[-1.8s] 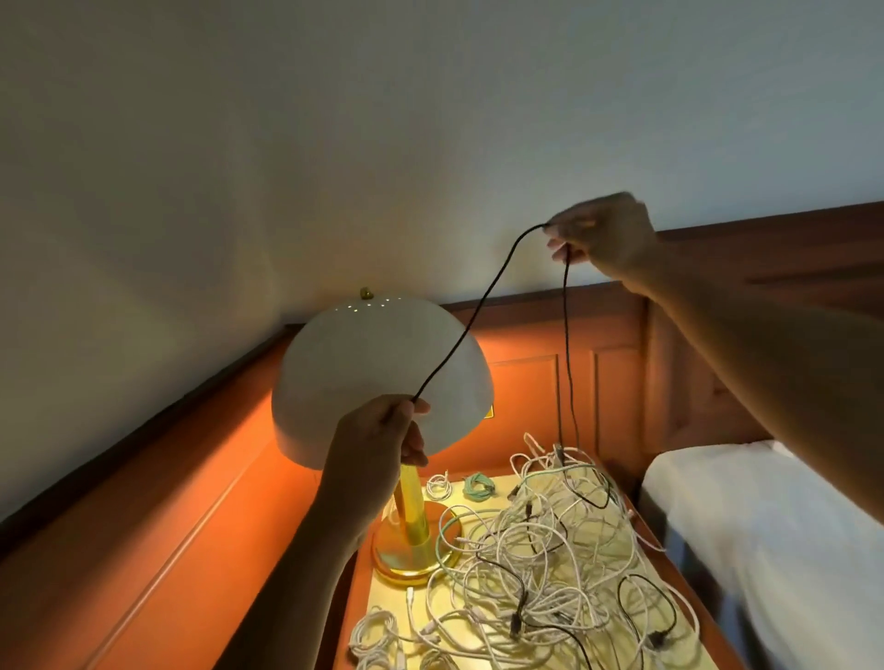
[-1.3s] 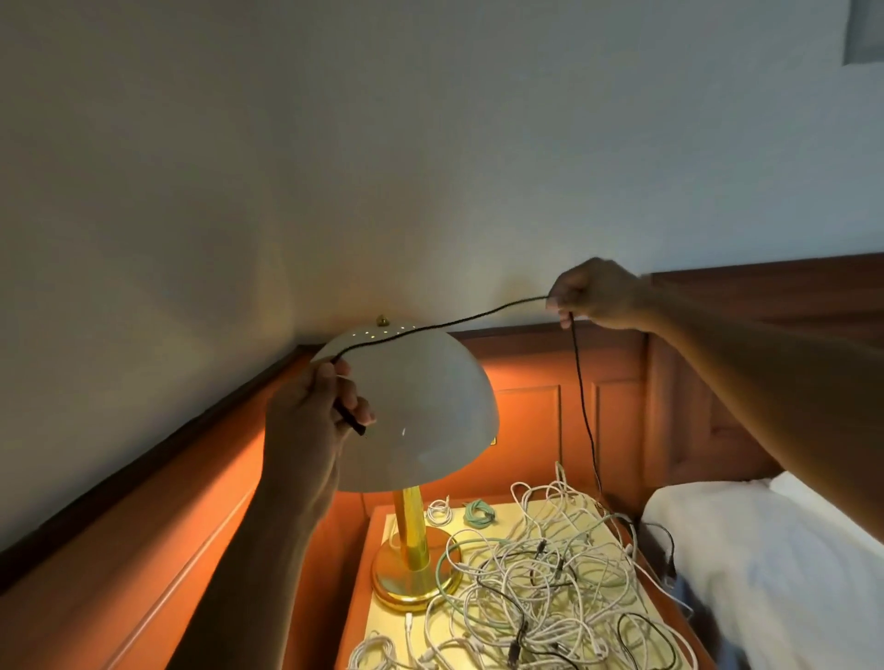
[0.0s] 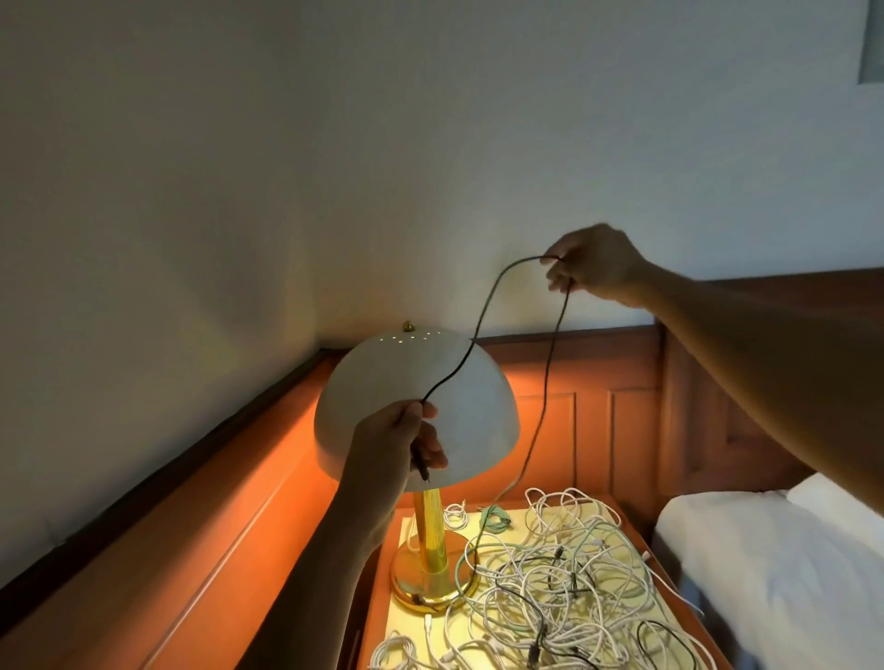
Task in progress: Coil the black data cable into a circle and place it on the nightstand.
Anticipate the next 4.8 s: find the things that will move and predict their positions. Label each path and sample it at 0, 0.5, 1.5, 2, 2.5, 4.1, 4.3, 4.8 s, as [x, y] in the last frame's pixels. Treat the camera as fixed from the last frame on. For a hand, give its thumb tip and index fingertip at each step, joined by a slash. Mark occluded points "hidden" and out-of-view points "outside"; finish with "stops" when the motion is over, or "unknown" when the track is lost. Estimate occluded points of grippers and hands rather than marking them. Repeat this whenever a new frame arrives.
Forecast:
black data cable: [532, 263] [549, 414] [622, 528] [646, 530] [553, 554] [517, 551] [517, 549] [531, 565]
left hand: [410, 409]/[433, 418] [368, 366]/[388, 356] [530, 531]/[544, 537] [644, 576]/[660, 586] [534, 516]/[548, 490] [487, 554]/[483, 540] [486, 547]/[484, 528] [506, 518]/[540, 528]
right hand: [563, 274]/[549, 272] [587, 425]/[575, 429] [686, 522]/[662, 514] unknown

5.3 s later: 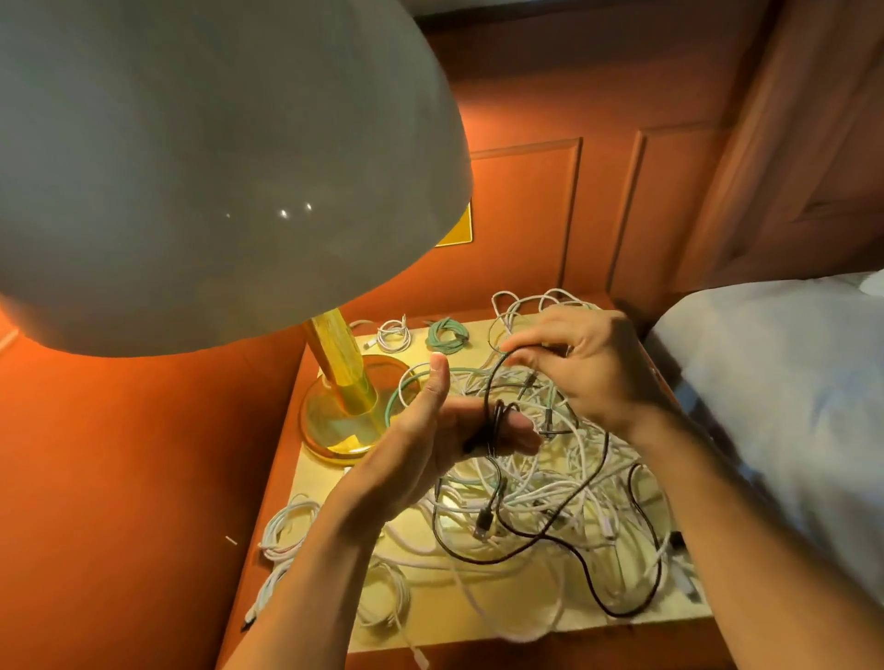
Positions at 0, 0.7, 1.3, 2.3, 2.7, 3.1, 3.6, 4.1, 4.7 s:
black data cable: [497, 414] [423, 360] [468, 448] [401, 370] [407, 392] [458, 448] [461, 440] [449, 415] [480, 422]
left hand: [439, 359]/[523, 427] [358, 343]/[431, 327] [433, 393]/[496, 448] [356, 362]/[412, 330] [357, 385]/[419, 354] [434, 410]/[484, 446] [446, 438]/[470, 458] [419, 389]/[430, 406] [460, 397]/[481, 431]
right hand: [509, 356]/[505, 344] [475, 424]/[470, 429] [499, 427]/[498, 416] [473, 449]/[470, 458] [446, 480]/[445, 476] [489, 442]/[495, 423] [512, 407]/[500, 388] [494, 418]/[464, 428] [486, 426]/[470, 435]

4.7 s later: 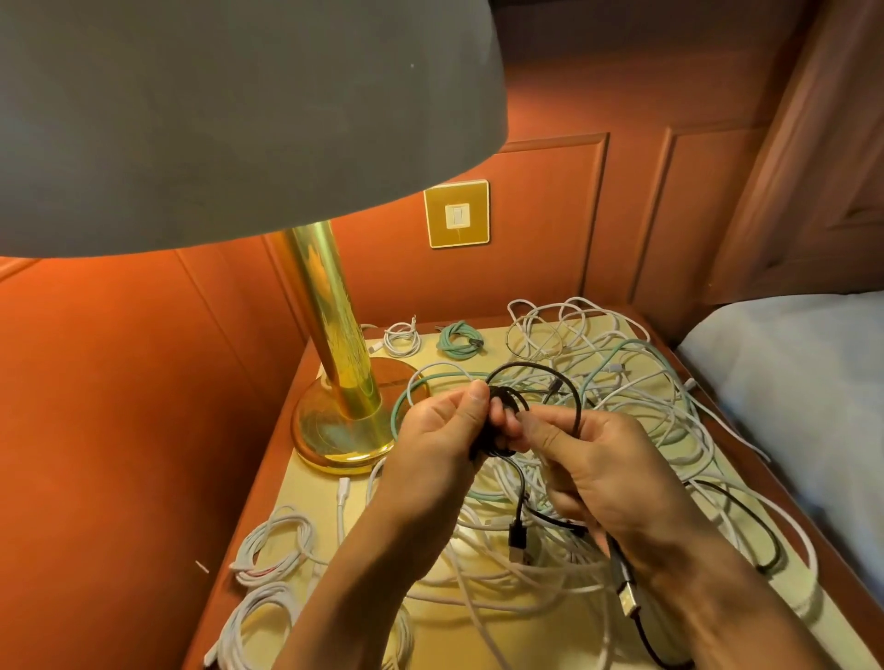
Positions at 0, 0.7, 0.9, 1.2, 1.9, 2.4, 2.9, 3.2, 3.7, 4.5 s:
black data cable: [508, 412] [459, 398] [456, 399] [477, 404] [522, 420] [502, 400] [490, 392] [459, 377] [462, 375] [484, 367]
left hand: [485, 379]/[510, 421] [422, 365]/[452, 404] [422, 365]/[457, 389] [440, 371]/[466, 407] [496, 391]/[515, 420] [466, 378]/[498, 407] [458, 378]/[488, 397] [441, 377]/[465, 383] [455, 385]/[470, 381] [483, 391]/[489, 382]
right hand: [516, 416]/[495, 430] [562, 424]/[539, 426] [549, 462]/[538, 461] [589, 382]/[587, 365] [609, 368]/[591, 361] [534, 404]/[509, 406] [499, 429]/[486, 420] [602, 371]/[574, 372] [592, 398]/[590, 385] [582, 388]/[573, 384]

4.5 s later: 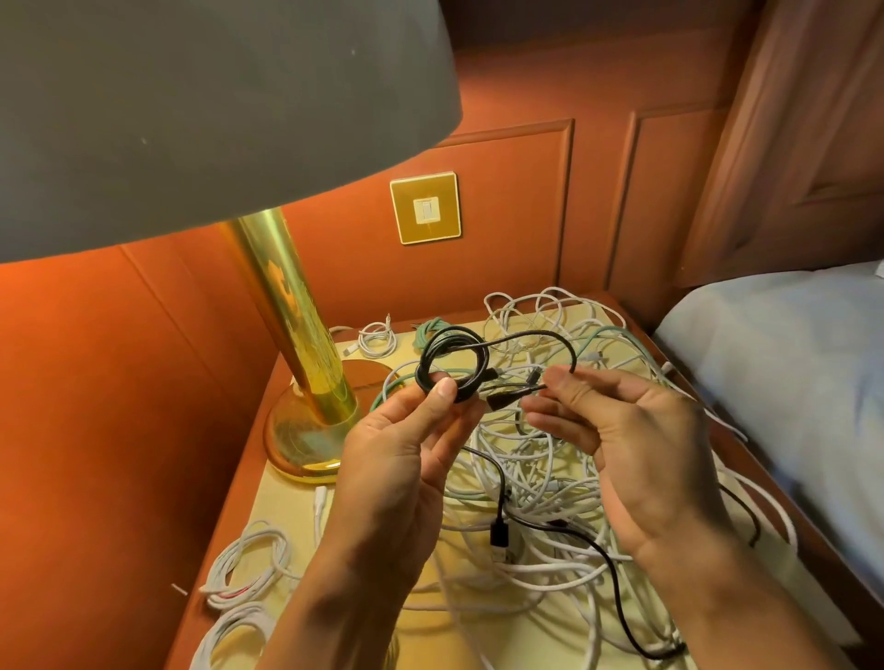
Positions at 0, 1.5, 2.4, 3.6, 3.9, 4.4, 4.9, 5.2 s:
black data cable: [454, 363] [499, 387] [506, 377] [492, 406] [459, 404] [467, 397] [482, 399] [493, 398]
left hand: [454, 388]/[461, 378] [486, 413]/[512, 417] [505, 414]/[532, 398] [474, 413]/[481, 400] [438, 404]/[453, 422] [448, 409]/[460, 404] [469, 417]/[482, 410] [478, 420]/[496, 417]
right hand: [554, 378]/[547, 376] [570, 378]/[565, 371] [532, 398]/[518, 380] [500, 414]/[493, 413] [519, 408]/[510, 389] [540, 392]/[536, 375] [544, 384]/[530, 372] [544, 383]/[528, 370]

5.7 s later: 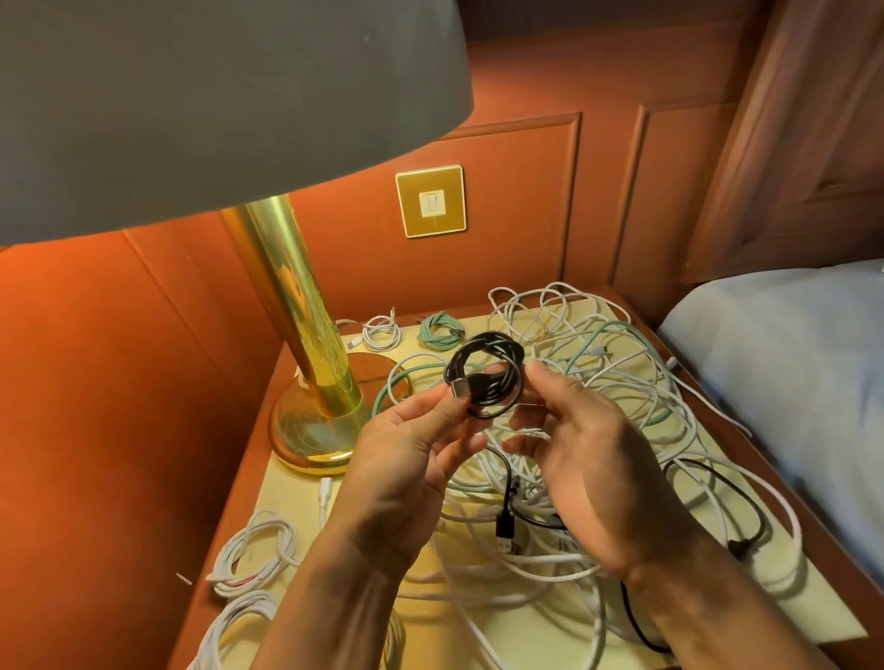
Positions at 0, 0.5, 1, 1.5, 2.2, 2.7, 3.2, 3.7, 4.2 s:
black data cable: [486, 373] [508, 411] [489, 405] [504, 395] [506, 399] [437, 355] [474, 301] [514, 312] [514, 321]
white data cable: hidden hidden hidden hidden [548, 309] [548, 309] [568, 294] [626, 302] [643, 299]
left hand: [474, 401]/[487, 389] [480, 412]/[491, 410] [455, 402]/[474, 407] [465, 406]/[476, 398] [468, 416]/[473, 399] [403, 380]/[405, 368] [446, 318]/[449, 317] [480, 315]/[478, 328] [469, 321]/[484, 336]
right hand: [526, 372]/[488, 379] [507, 396]/[484, 415] [507, 412]/[497, 395] [510, 409]/[519, 368] [524, 405]/[524, 374] [534, 303]/[534, 283] [525, 357]/[527, 336] [574, 361]/[579, 367] [580, 356]/[578, 345]

